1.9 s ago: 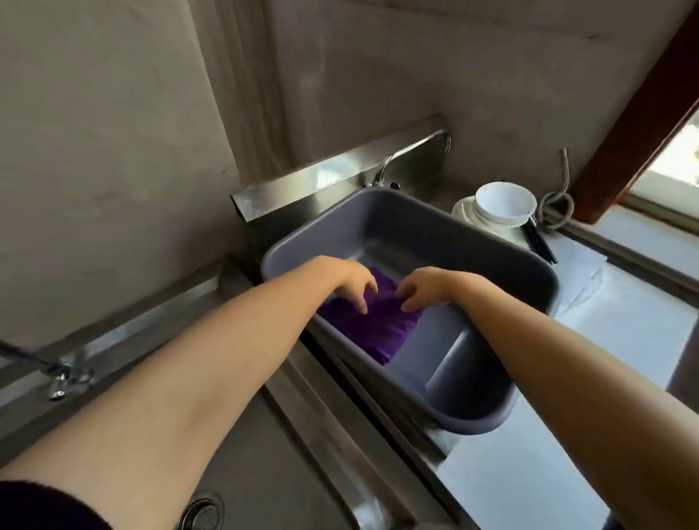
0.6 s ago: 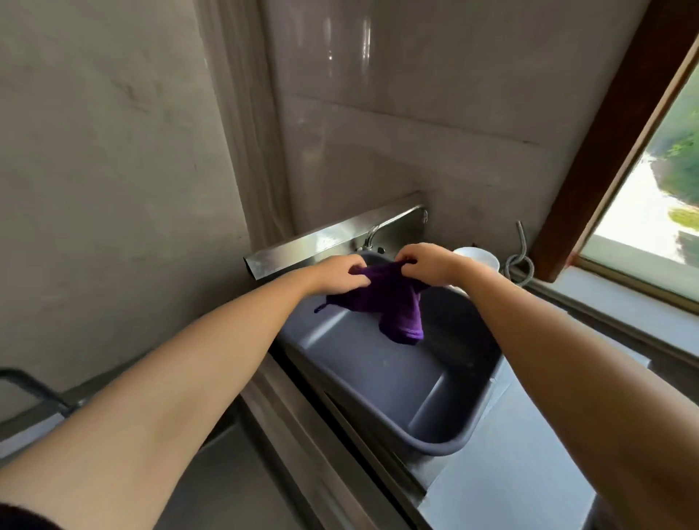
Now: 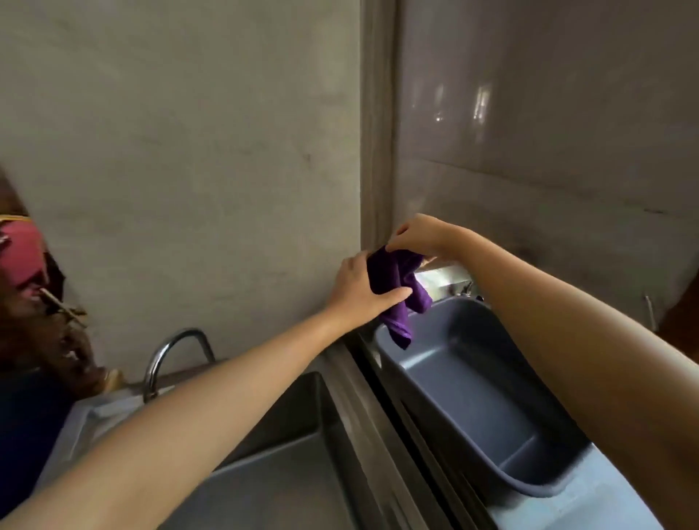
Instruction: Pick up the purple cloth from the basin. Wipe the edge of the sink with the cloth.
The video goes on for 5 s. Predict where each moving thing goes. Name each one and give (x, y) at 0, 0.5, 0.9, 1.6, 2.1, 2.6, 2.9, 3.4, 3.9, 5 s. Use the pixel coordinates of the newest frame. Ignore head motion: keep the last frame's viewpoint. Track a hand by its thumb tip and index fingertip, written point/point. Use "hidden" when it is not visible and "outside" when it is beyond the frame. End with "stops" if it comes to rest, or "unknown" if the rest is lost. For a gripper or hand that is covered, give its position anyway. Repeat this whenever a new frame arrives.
purple cloth: (399, 288) (211, 346) (80, 386) (24, 426) (62, 393) (76, 438) (94, 423) (142, 405) (128, 413) (172, 395)
left hand: (407, 289)/(375, 255) (189, 325)/(175, 333) (57, 365)/(42, 351) (3, 431)/(15, 416) (35, 403)/(48, 391) (55, 479)/(65, 460) (71, 485)/(53, 461) (81, 460)/(60, 442) stops
right hand: (390, 249)/(397, 257) (214, 327)/(225, 310) (111, 339)/(112, 323) (57, 388)/(64, 389) (89, 381)/(86, 378) (73, 462)/(74, 444) (83, 451)/(93, 424) (145, 426)/(148, 407) (126, 435)/(130, 412) (163, 400)/(206, 377)

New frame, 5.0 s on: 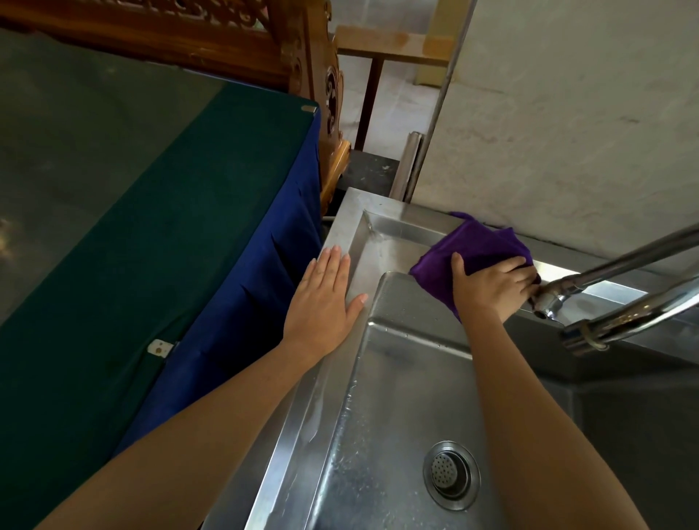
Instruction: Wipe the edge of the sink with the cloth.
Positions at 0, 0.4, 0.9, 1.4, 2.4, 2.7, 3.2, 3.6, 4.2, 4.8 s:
purple cloth: (472, 259) (435, 256) (380, 253) (375, 249) (341, 290) (327, 327) (290, 420) (254, 505) outside outside
left hand: (364, 291)/(343, 249) (366, 292)/(342, 249) (375, 297)/(342, 246) (376, 299)/(341, 247) (325, 376)/(300, 336) (313, 414)/(289, 365) outside/(251, 463) outside outside outside
right hand: (455, 256)/(527, 260) (427, 260)/(473, 246) (359, 246)/(368, 215) (364, 240)/(367, 209) (310, 270)/(309, 269) (291, 306)/(293, 305) (251, 396)/(252, 396) (213, 480)/(214, 479) outside outside

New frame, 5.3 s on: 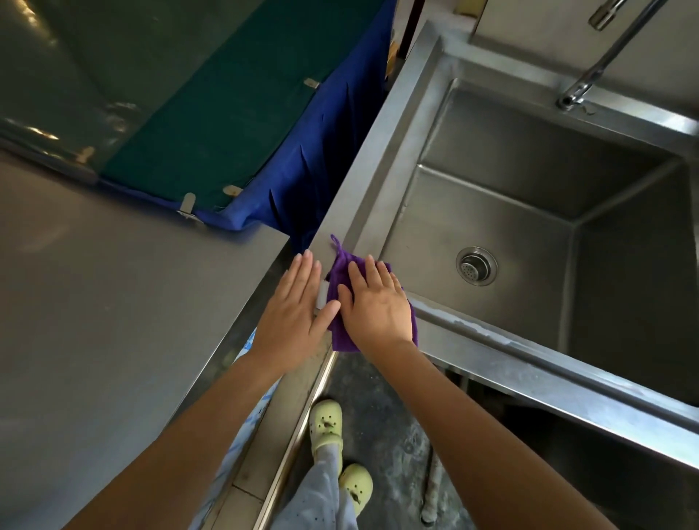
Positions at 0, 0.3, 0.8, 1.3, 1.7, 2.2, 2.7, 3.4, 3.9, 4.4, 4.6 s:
purple cloth: (366, 301) (391, 316) (368, 310) (492, 359) (448, 341) (581, 400) (577, 391) (659, 430) outside outside outside
left hand: (340, 299)/(316, 260) (341, 299)/(313, 262) (336, 298)/(313, 266) (418, 311)/(399, 271) (412, 304)/(395, 280) (411, 307)/(395, 282) (545, 353)/(537, 320) (673, 428)/outside outside outside outside
right hand: (344, 282)/(355, 259) (379, 300)/(391, 289) (352, 290)/(352, 280) (489, 342)/(489, 331) (440, 320)/(443, 325) (584, 375)/(589, 385) (596, 368)/(594, 367) outside outside outside outside

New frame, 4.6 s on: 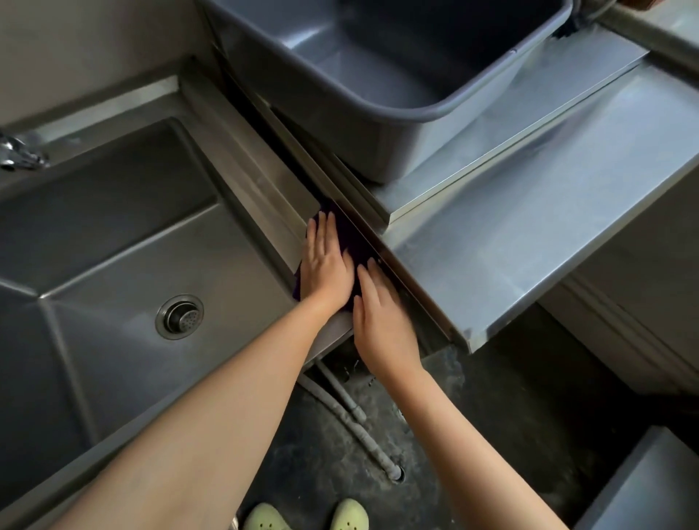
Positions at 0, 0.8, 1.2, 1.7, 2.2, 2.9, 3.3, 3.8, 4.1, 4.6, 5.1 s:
purple cloth: (339, 258) (284, 200) (258, 169) (231, 138) (214, 115) (196, 89) (191, 96) (185, 121) (190, 125) (107, 121) (34, 104)
left hand: (341, 245)/(325, 210) (288, 182)/(279, 155) (262, 152)/(257, 134) (235, 121)/(228, 101) (215, 99)/(210, 82) (191, 74)/(194, 72) (185, 83)/(187, 73) (182, 114)/(180, 98) (181, 125)/(184, 106) (101, 113)/(95, 84) outside
right hand: (356, 295)/(360, 261) (286, 233)/(306, 202) (262, 197)/(281, 178) (244, 171)/(263, 152) (214, 136)/(232, 113) (196, 110)/(210, 87) (198, 111)/(206, 84) (200, 116)/(208, 85) (199, 123)/(204, 88) (101, 107)/(97, 89) (23, 91)/(20, 73)

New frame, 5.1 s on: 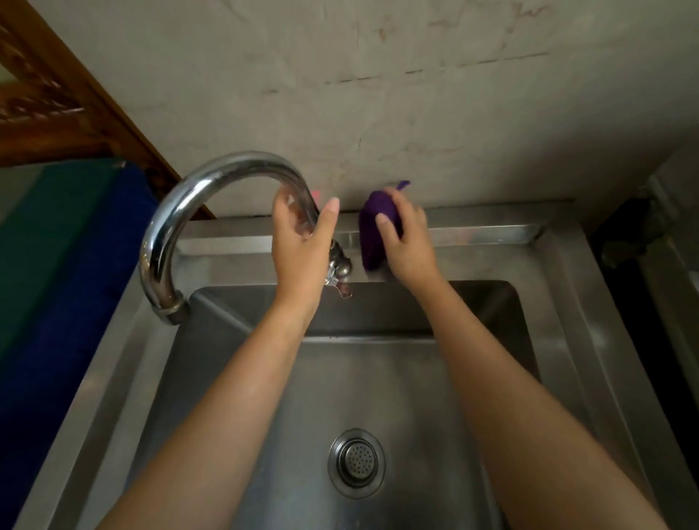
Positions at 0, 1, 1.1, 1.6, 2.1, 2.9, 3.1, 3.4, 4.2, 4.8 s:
purple cloth: (380, 227) (505, 230) (488, 241) (428, 246) (449, 216) (355, 241) (345, 244) (342, 241) (373, 259) (376, 264)
left hand: (333, 201)/(309, 183) (328, 184)/(328, 209) (327, 184)/(326, 209) (326, 182)/(324, 208) (330, 195)/(332, 202) (308, 255)/(322, 232) (304, 260)/(311, 238) (324, 285)/(298, 243) (325, 290)/(301, 246) (325, 294)/(299, 248)
right hand: (381, 215)/(387, 188) (489, 237)/(514, 214) (466, 246)/(487, 229) (416, 262)/(418, 249) (437, 204)/(440, 200) (365, 242)/(328, 219) (349, 261)/(325, 228) (349, 267)/(311, 237) (358, 269)/(349, 238) (354, 255)/(333, 234)

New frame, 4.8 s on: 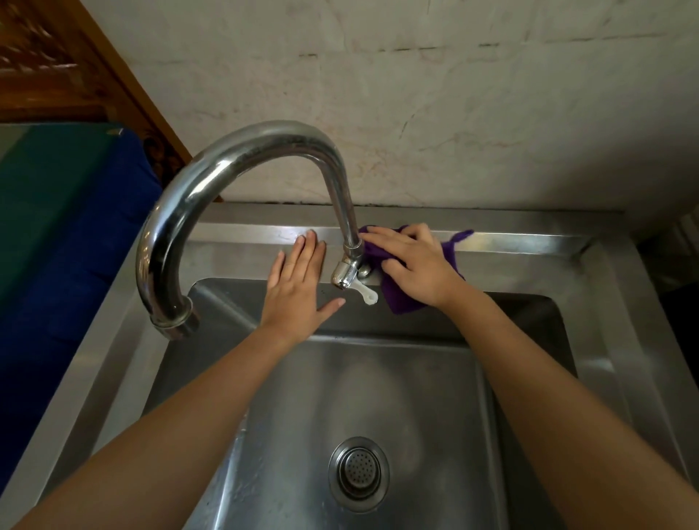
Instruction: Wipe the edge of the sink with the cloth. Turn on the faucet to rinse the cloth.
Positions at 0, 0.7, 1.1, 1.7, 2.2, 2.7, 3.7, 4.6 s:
purple cloth: (406, 268) (430, 278) (418, 274) (486, 298) (354, 360) (306, 377) (274, 362) (282, 361)
chrome faucet lever handle: (366, 292) (366, 292) (366, 292) (366, 292) (366, 292) (366, 292) (376, 285) (380, 277)
left hand: (343, 295)/(316, 242) (340, 297)/(318, 240) (340, 298)/(317, 240) (344, 301)/(316, 238) (310, 363)/(326, 375) (298, 371)/(302, 363) (267, 358)/(261, 349) (276, 356)/(270, 345)
right hand: (383, 256)/(359, 230) (415, 252)/(394, 240) (395, 253)/(372, 239) (468, 290)/(474, 267) (355, 367)/(374, 322) (315, 365)/(350, 339) (354, 270)/(333, 286) (350, 268)/(332, 297)

